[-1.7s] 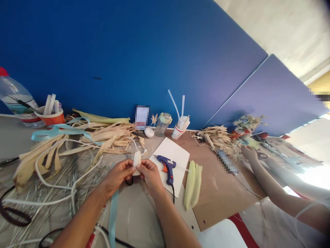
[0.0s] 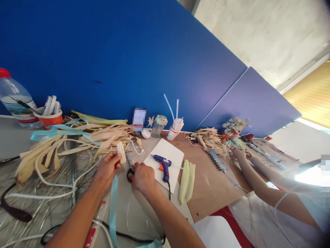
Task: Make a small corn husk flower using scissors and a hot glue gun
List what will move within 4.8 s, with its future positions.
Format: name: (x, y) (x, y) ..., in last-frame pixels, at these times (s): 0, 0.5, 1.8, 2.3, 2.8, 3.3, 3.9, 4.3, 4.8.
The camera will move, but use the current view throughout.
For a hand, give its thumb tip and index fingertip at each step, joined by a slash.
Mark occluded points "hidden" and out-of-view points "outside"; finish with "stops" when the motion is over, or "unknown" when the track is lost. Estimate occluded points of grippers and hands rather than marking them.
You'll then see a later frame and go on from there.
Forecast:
black-handled scissors: (131, 167) (146, 161) (131, 169) stops
right hand: (132, 175)/(136, 169) (144, 171)/(139, 161) (127, 179)/(126, 173) (126, 182)/(124, 177) (126, 178)/(124, 175) stops

